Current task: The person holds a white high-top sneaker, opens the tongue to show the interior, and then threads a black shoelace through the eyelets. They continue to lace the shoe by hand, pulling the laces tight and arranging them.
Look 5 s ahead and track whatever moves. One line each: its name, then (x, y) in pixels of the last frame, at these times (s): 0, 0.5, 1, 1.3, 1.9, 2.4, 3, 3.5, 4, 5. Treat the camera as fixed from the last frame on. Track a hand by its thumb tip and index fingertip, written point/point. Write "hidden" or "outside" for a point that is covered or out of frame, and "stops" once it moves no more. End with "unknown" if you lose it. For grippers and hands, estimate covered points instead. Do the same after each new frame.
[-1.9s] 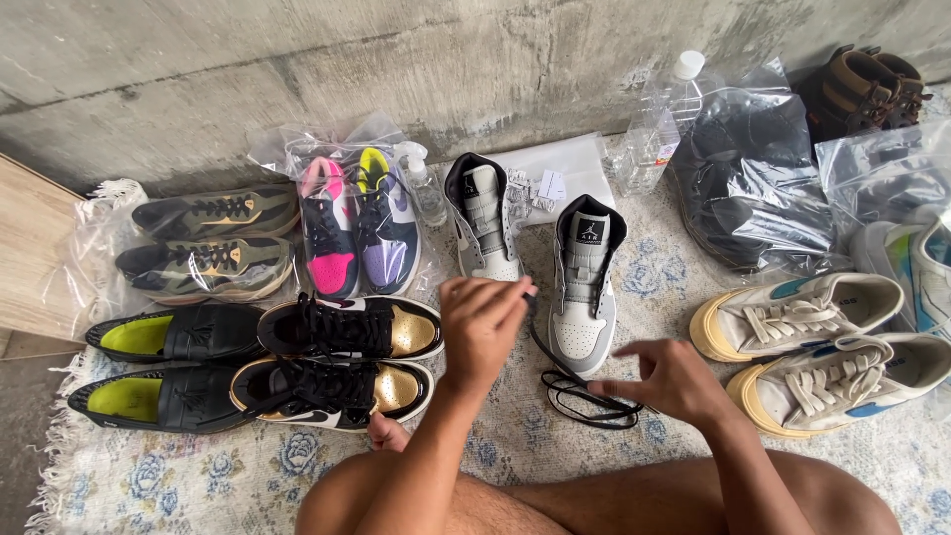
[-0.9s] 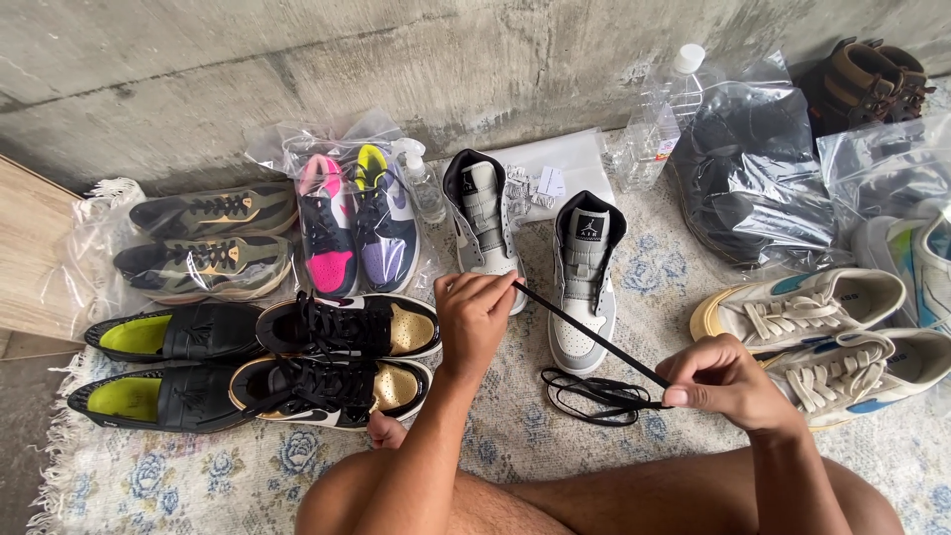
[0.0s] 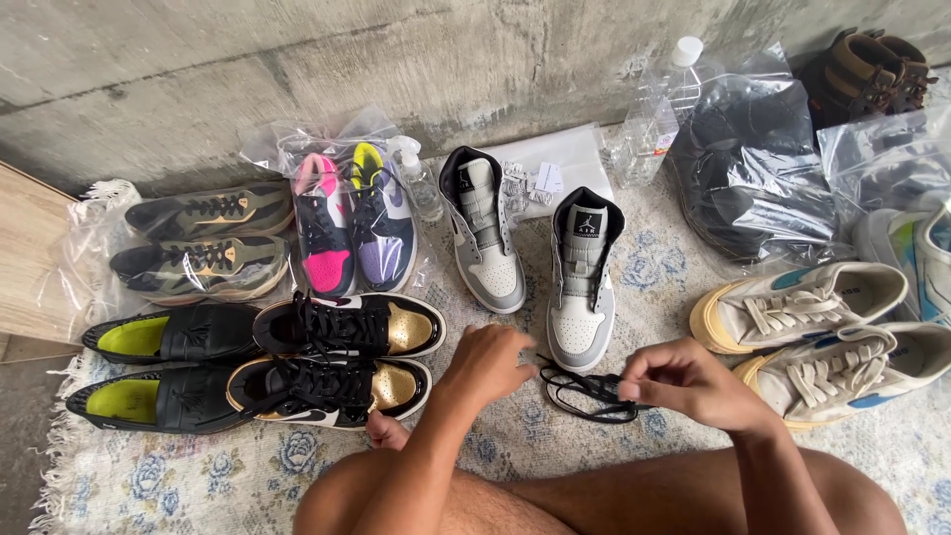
black shoelace: (588, 391) (597, 399) (579, 372) (576, 355) (595, 393) (585, 394) (559, 376) (520, 341) (502, 331) (535, 348)
left hand: (534, 372)/(534, 345) (577, 376)/(577, 374) (535, 321)/(546, 314) (489, 293)/(490, 282) (613, 380)/(614, 344) (581, 360)/(587, 346) (549, 319)/(552, 303) (442, 272)/(437, 253) (341, 254)/(333, 243) (398, 292)/(399, 284)
right hand: (625, 394)/(624, 405) (592, 372)/(590, 385) (598, 368)/(596, 386) (599, 376)/(598, 390) (604, 351)/(600, 371) (585, 359)/(584, 377) (559, 376)/(546, 371) (551, 387)/(547, 395) (591, 388)/(582, 397) (621, 367)/(618, 390)

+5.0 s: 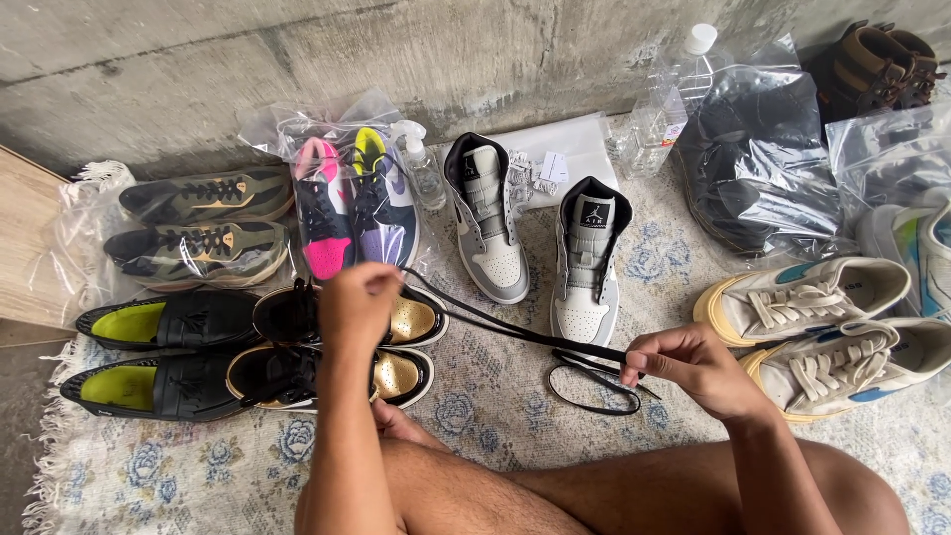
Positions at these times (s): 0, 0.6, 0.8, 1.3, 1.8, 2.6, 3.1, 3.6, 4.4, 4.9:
black shoelace: (542, 340) (560, 373) (566, 369) (543, 359) (522, 337) (577, 359) (565, 362) (575, 365) (562, 364) (547, 354)
left hand: (403, 281)/(404, 273) (571, 366)/(578, 365) (564, 362)/(573, 369) (466, 280)/(479, 280) (391, 250)/(399, 251) (572, 352)/(582, 352) (579, 371)/(580, 363) (579, 364)/(579, 364) (540, 308)/(544, 312) (498, 306)/(496, 318)
right hand: (629, 360)/(626, 382) (587, 373)/(587, 392) (588, 372)/(588, 393) (593, 366)/(594, 390) (599, 363)/(600, 386) (590, 358)/(588, 381) (587, 361)/(586, 383) (584, 366)/(584, 386) (588, 352)/(584, 377) (598, 356)/(588, 380)

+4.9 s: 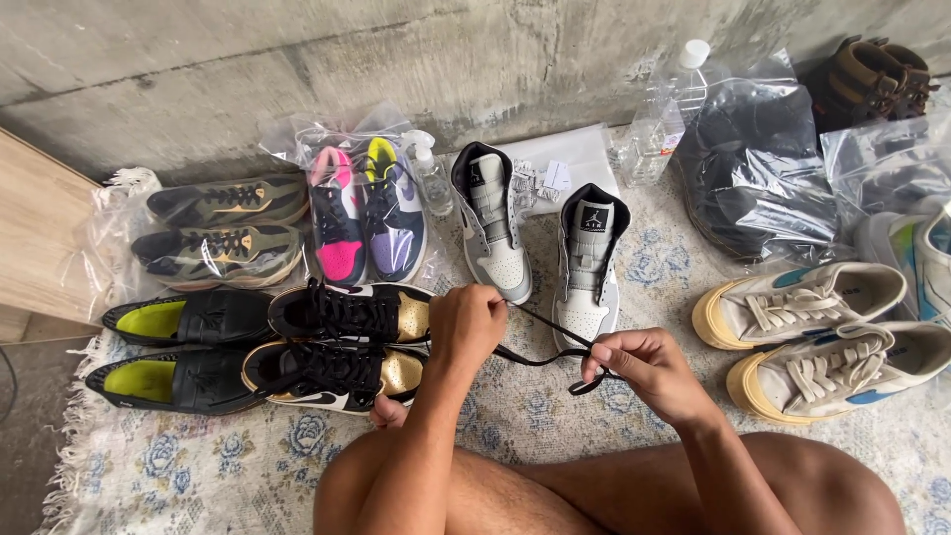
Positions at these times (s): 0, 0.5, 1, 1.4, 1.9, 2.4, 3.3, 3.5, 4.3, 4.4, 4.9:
black shoelace: (547, 349) (577, 350) (555, 335) (545, 338) (526, 344) (511, 337) (567, 315) (518, 349) (528, 347) (527, 348) (532, 337)
left hand: (501, 305)/(499, 317) (574, 329)/(587, 326) (550, 291)/(553, 297) (532, 305)/(528, 320) (493, 324)/(493, 323) (453, 317)/(456, 318) (582, 311)/(596, 292) (584, 323)/(590, 318) (583, 325)/(579, 331) (580, 324)/(576, 330) (565, 313)/(561, 319)
right hand: (594, 349)/(585, 372) (586, 325)/(583, 350) (594, 316)/(590, 339) (605, 319)/(595, 342) (607, 318)/(598, 340) (618, 318)/(609, 341) (600, 305)/(591, 326) (593, 320)/(587, 341) (589, 317)/(582, 340) (591, 318)/(585, 341) (609, 318)/(599, 331)

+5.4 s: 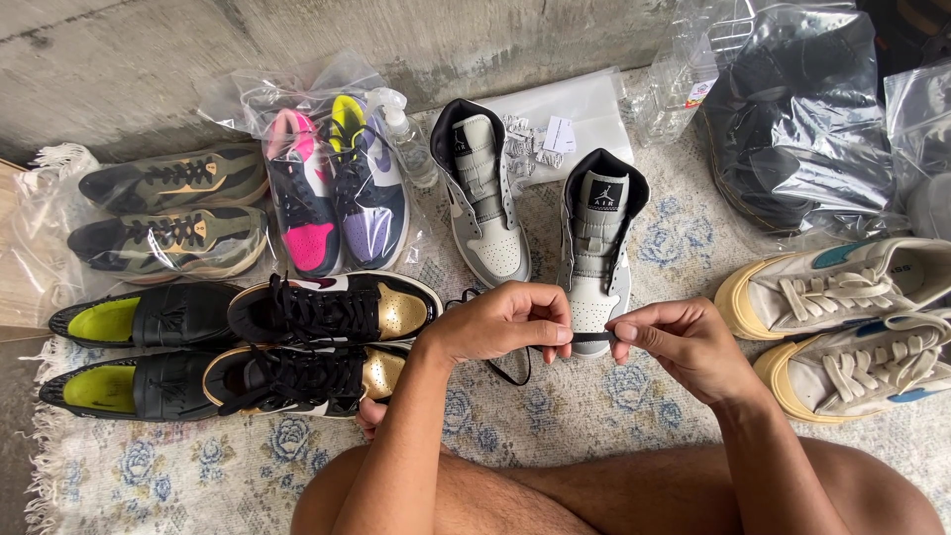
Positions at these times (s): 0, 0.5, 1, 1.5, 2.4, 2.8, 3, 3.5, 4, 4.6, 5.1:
black shoelace: (529, 360) (534, 350) (520, 374) (519, 371) (469, 317) (468, 317) (468, 316) (473, 310) (603, 336) (562, 375) (525, 397)
left hand: (574, 339)/(567, 343) (565, 339)/(559, 347) (598, 354)/(599, 351) (591, 336)/(594, 328) (600, 339)/(598, 344) (607, 346)/(601, 355) (601, 331)/(599, 347) (595, 332)/(596, 355) (586, 346)/(572, 389) (622, 353)/(621, 307) (534, 335)/(538, 322)
right hand: (623, 330)/(611, 327) (625, 325)/(619, 329) (608, 338)/(605, 339) (618, 328)/(610, 322) (613, 349)/(594, 346) (620, 353)/(604, 337) (617, 337)/(605, 329) (637, 325)/(628, 321) (680, 315)/(673, 302) (632, 346)/(622, 327) (617, 383)/(610, 381)

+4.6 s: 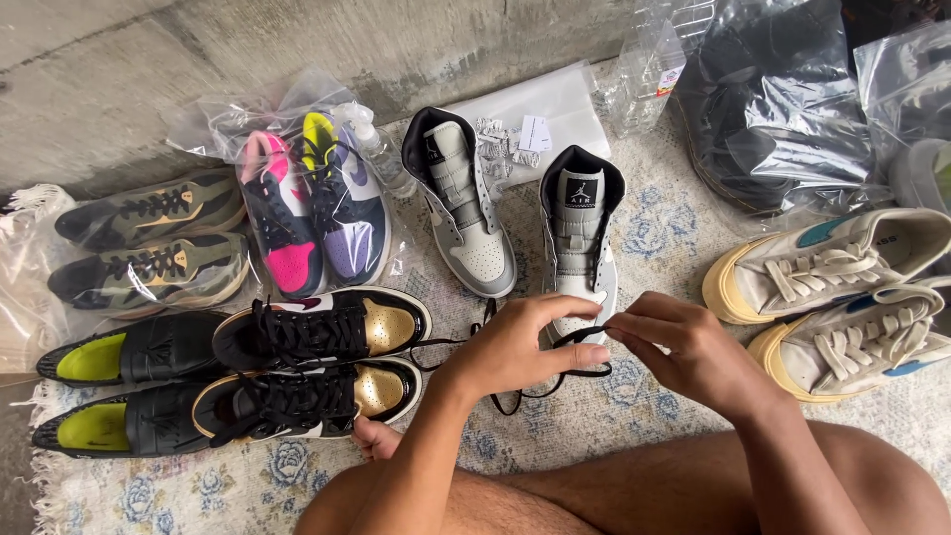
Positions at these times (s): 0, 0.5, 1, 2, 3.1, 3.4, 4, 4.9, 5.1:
black shoelace: (547, 380) (518, 402) (547, 383) (526, 424) (576, 369) (521, 385) (530, 433) (526, 454) (537, 452)
left hand: (602, 355)/(601, 306) (518, 341)/(523, 326) (527, 313)/(524, 292) (616, 360)/(612, 378) (566, 416)/(556, 465) (488, 412)/(497, 393) (622, 359)/(628, 359) (626, 390)/(623, 409) (607, 411)/(607, 434)
right hand: (615, 345)/(604, 326) (610, 380)/(603, 379) (664, 412)/(656, 426) (628, 363)/(622, 369) (679, 318)/(668, 310) (683, 337)/(669, 328) (661, 375)/(679, 384) (681, 370)/(686, 377) (691, 368)/(684, 367)

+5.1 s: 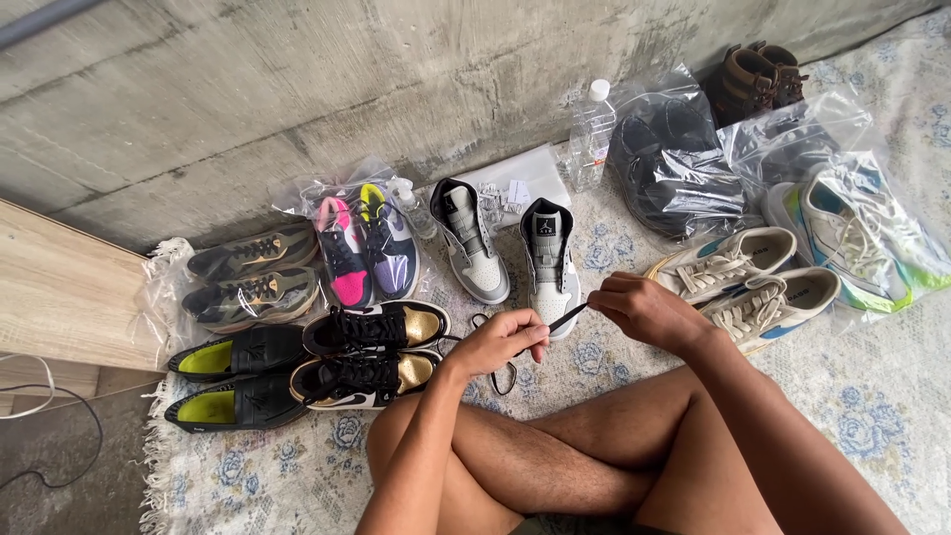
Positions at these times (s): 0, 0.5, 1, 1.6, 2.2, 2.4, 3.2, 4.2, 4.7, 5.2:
black shoelace: (513, 361) (517, 326) (501, 321) (506, 287) (498, 279) (517, 315) (534, 299) (557, 302) (569, 304) (569, 350)
left hand: (547, 330)/(548, 345) (497, 331)/(495, 351) (477, 326)/(477, 354) (459, 278)/(466, 300) (467, 251)/(473, 273) (514, 269)/(515, 293) (514, 297)/(511, 321) (467, 305)/(463, 334) (479, 315)/(485, 335) (528, 323)/(529, 337)
right hand: (594, 310)/(593, 312) (603, 304)/(596, 299) (612, 305)/(605, 296) (637, 321)/(633, 312) (618, 332)/(624, 302) (565, 288)/(546, 257) (554, 297)/(554, 310) (599, 301)/(600, 305) (611, 304)/(613, 306) (569, 280)/(526, 268)

